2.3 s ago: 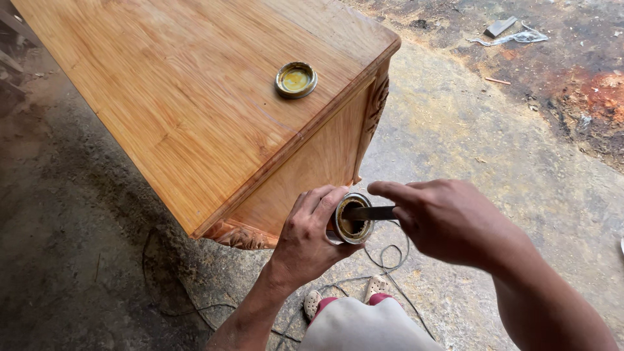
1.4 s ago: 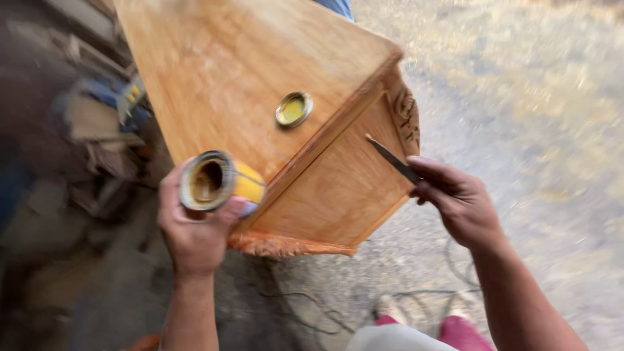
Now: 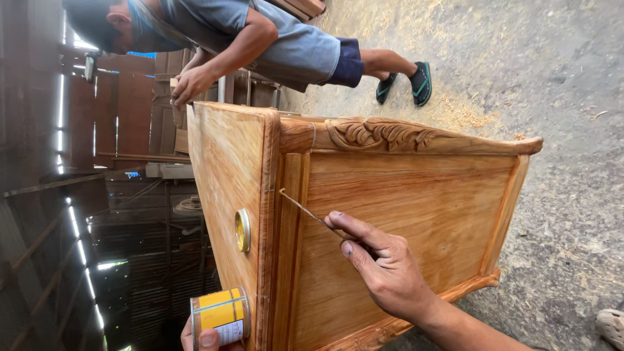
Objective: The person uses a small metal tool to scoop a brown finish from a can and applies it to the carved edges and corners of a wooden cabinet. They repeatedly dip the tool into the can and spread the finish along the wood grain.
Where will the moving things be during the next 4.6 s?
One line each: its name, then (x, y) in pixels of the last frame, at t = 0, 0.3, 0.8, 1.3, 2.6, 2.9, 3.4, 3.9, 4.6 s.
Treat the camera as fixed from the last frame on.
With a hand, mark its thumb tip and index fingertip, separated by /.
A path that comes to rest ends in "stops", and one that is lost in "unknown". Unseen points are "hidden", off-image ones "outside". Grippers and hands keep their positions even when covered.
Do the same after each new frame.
small metal knife with dark handle: (323, 222) (316, 227) (325, 233) (319, 213) (336, 212) (343, 200) (348, 199) (361, 220) (334, 206)
left hand: (208, 322)/(220, 297) (214, 319)/(224, 294) (215, 317)/(222, 292) (218, 312)/(221, 291) (215, 324)/(226, 295) (211, 324)/(223, 297) (207, 325)/(208, 301) (213, 316)/(204, 297) (215, 320)/(216, 294)
right hand: (346, 246)/(333, 216) (328, 262)/(321, 228) (342, 255)/(332, 225) (339, 247)/(328, 218) (366, 236)/(352, 200) (373, 216)/(358, 185) (374, 212)/(356, 186) (388, 232)/(364, 203) (362, 238)/(349, 198)

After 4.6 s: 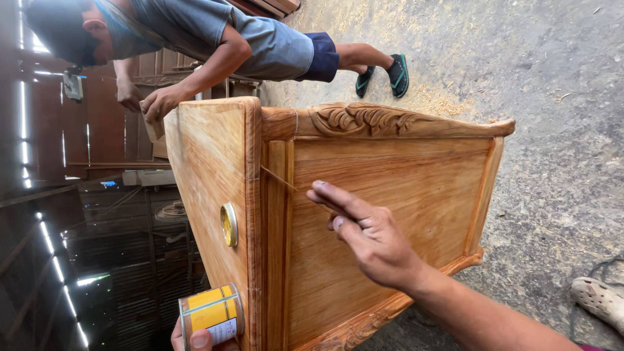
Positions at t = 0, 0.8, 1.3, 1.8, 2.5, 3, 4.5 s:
open tin can with yellow label: (211, 316) (213, 313) (212, 313) (211, 309) (212, 314) (193, 313) outside
small metal knife with dark handle: (307, 196) (314, 198) (294, 207) (296, 222) (330, 204) (414, 226) outside
left hand: (199, 322)/(199, 297) (202, 317)/(210, 296) (201, 317)/(207, 296) (200, 314)/(201, 292) (202, 317)/(195, 300) (187, 331)/(177, 291) outside/(289, 350)
right hand: (336, 224)/(320, 187) (334, 217)/(319, 192) (319, 238)/(301, 213) (328, 251)/(301, 225) (350, 211)/(334, 188) (439, 242)/(427, 215) outside

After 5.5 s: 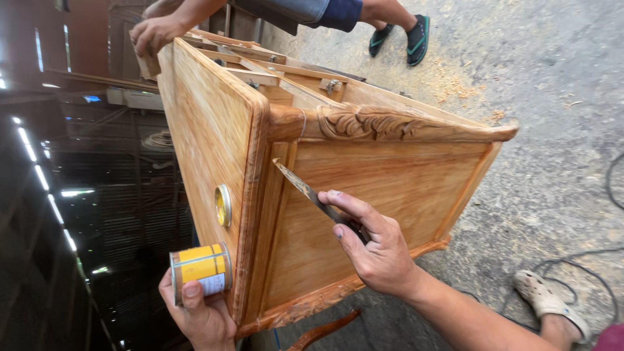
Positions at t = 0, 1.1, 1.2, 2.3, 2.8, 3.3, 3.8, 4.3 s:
small metal knife with dark handle: (316, 198) (296, 215) (293, 230) (299, 213) (285, 238) (312, 196) (321, 176) (309, 204)
left hand: (187, 287)/(182, 262) (198, 275)/(192, 260) (201, 274)/(200, 260) (196, 277)/(191, 257) stops
right hand: (337, 230)/(332, 196) (315, 248)/(301, 219) (313, 256)/(298, 227) (318, 259)/(301, 236) (320, 274)/(292, 256) (353, 206)/(327, 189) (364, 187)/(338, 169) (353, 209)/(321, 196)

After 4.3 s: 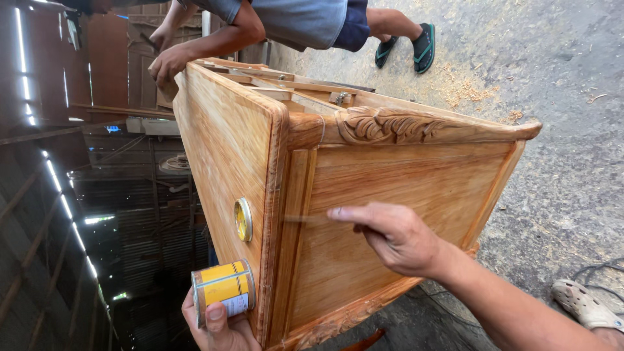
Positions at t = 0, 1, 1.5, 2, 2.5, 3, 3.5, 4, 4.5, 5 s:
open tin can with yellow label: (223, 292) (221, 293) (226, 292) (227, 289) (225, 291) (221, 289) (223, 292) (221, 292) (200, 296) (159, 334)
small metal knife with dark handle: (325, 219) (324, 195) (313, 193) (314, 182) (323, 199) (315, 190) (329, 178) (346, 197) (366, 208) (376, 242)
left hand: (213, 297)/(205, 281) (210, 297)/(203, 282) (217, 294)/(213, 276) (218, 293)/(207, 278) (215, 292)/(210, 276) (212, 295)/(205, 279) (213, 293)/(205, 281) (211, 302)/(202, 276) (194, 315)/(177, 283) outside/(152, 309)
right hand: (369, 224)/(338, 211) (341, 219)/(336, 188) (345, 231)/(324, 205) (339, 223)/(323, 199) (344, 238)/(331, 209) (350, 233)/(336, 204) (364, 203)/(348, 178) (370, 207)/(353, 174) (387, 225)/(378, 198) (398, 277)/(390, 243)

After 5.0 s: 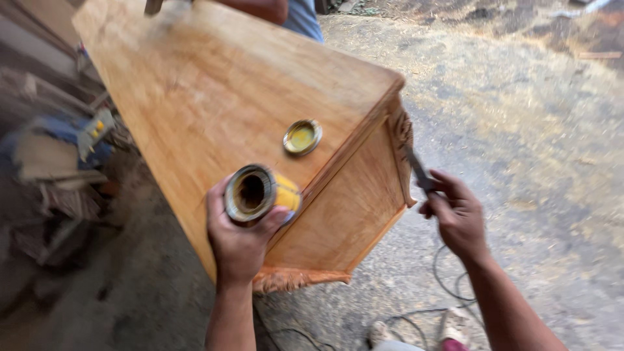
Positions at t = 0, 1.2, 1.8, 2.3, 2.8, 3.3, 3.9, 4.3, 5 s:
open tin can with yellow label: (261, 195) (359, 310) (366, 300) (370, 294) (378, 294) (363, 290) (367, 292) (345, 290) (268, 206)
small metal knife with dark handle: (419, 171) (404, 323) (414, 326) (422, 300) (425, 310) (426, 293) (406, 288) (422, 263) (401, 152)
left hand: (287, 208)/(244, 176) (376, 335)/(351, 279) (388, 334)/(353, 270) (394, 318)/(353, 265) (399, 314)/(360, 270) (395, 316)/(350, 265) (393, 322)/(351, 266) (374, 315)/(329, 260) (273, 211)/(241, 196)
right hand: (432, 192)/(430, 172) (429, 328)/(399, 284) (447, 338)/(416, 294) (447, 314)/(428, 289) (454, 317)/(427, 290) (457, 305)/(439, 284) (437, 306)/(421, 285) (453, 281)/(437, 263) (408, 183)/(411, 151)

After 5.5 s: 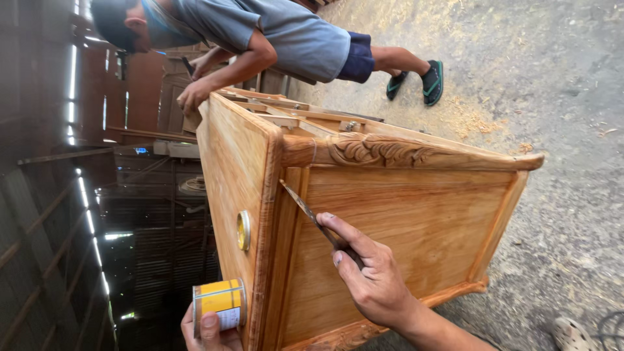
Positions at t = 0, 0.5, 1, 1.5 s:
small metal knife with dark handle: (318, 221) (308, 229) (328, 203) (324, 199)
left hand: (210, 307)/(202, 299) (216, 305)/(223, 289) (220, 311)/(229, 289) (220, 314)/(224, 292)
right hand: (338, 254)/(325, 215) (318, 264)/(313, 227) (359, 231)/(352, 189) (353, 228)/(339, 199)

